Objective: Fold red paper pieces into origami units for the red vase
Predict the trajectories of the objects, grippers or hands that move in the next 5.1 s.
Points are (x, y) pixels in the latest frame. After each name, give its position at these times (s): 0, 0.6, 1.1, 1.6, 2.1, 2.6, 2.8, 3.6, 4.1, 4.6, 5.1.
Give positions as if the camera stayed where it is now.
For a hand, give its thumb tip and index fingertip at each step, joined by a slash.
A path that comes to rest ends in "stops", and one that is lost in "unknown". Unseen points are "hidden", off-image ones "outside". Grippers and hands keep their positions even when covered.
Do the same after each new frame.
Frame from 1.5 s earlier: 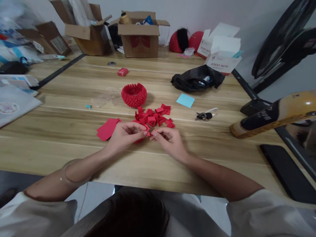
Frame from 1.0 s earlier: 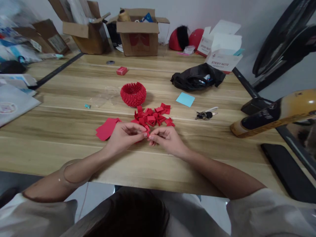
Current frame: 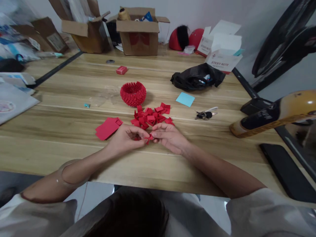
left hand: (149, 141)/(150, 139) (149, 141)/(151, 140) (148, 139)/(151, 137) (147, 137)/(150, 138) (149, 139)/(144, 137) (149, 132)/(146, 129) (149, 133)/(146, 130) (150, 138)/(146, 133) (149, 135)/(148, 135) (146, 133)/(144, 134) (146, 134)/(144, 136)
right hand: (151, 135)/(153, 129) (150, 135)/(153, 132) (150, 134)/(152, 134) (150, 136)/(149, 134) (148, 136)/(152, 136) (147, 138)/(151, 136) (149, 134)/(153, 133) (153, 137)/(147, 140) (151, 135)/(152, 133) stops

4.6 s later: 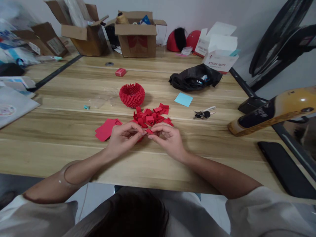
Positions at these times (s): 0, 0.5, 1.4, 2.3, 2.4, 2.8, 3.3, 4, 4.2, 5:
small folded red paper unit: (149, 132) (150, 133) (156, 131) (149, 134) (149, 133) (150, 132) (149, 133) (148, 133) stops

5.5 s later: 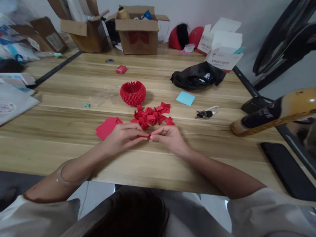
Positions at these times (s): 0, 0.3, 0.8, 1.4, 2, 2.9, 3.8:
stack of nested red origami units: (144, 137) (144, 137) (145, 131) stops
left hand: (146, 139)/(148, 138) (147, 140)/(150, 139) (148, 136)/(149, 132) (149, 138)/(149, 135) (149, 138)/(150, 135) (150, 133)/(148, 132) (150, 135)/(150, 134)

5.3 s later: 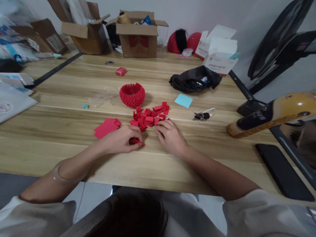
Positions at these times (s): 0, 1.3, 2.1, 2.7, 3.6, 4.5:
red rectangular paper piece: (159, 123) (147, 137) (149, 137) (147, 138) stops
left hand: (142, 145)/(141, 148) (147, 141)/(147, 136) (148, 140)/(150, 143) (148, 139)/(149, 143) (148, 138)/(148, 143) (147, 138)/(146, 146)
right hand: (157, 131)/(152, 130) (149, 138)/(146, 140) (153, 134)/(154, 136) (150, 138)/(149, 134) (151, 140)/(146, 138) (154, 135)/(147, 132)

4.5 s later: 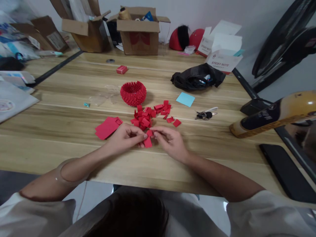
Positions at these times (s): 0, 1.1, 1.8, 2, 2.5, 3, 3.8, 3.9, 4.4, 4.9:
left hand: (149, 137)/(147, 145) (151, 139)/(149, 143) (150, 141)/(146, 146) (149, 141)/(144, 147) (149, 139)/(147, 137) (149, 137)/(146, 134) (149, 136)/(145, 135) (149, 137)/(146, 137) (150, 140)/(148, 139) (148, 135)/(146, 132)
right hand: (155, 135)/(148, 131) (151, 133)/(153, 137) (150, 135)/(155, 134) (148, 138)/(150, 135) (153, 139)/(147, 142) (150, 136)/(150, 138) (150, 135)/(150, 137) (150, 135)/(151, 138) (150, 134)/(151, 137) (149, 137)/(147, 137)

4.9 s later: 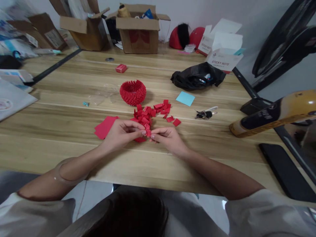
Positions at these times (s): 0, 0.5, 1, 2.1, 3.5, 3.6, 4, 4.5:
red rectangular paper piece: (148, 132) (148, 131) (149, 132) (147, 133) (151, 138) stops
left hand: (148, 134)/(146, 132) (149, 135)/(147, 133) (151, 137)/(149, 136) (148, 133)/(146, 131) (153, 141)/(144, 138) (153, 141)/(144, 138) (151, 142)/(150, 141) (150, 141)/(151, 140)

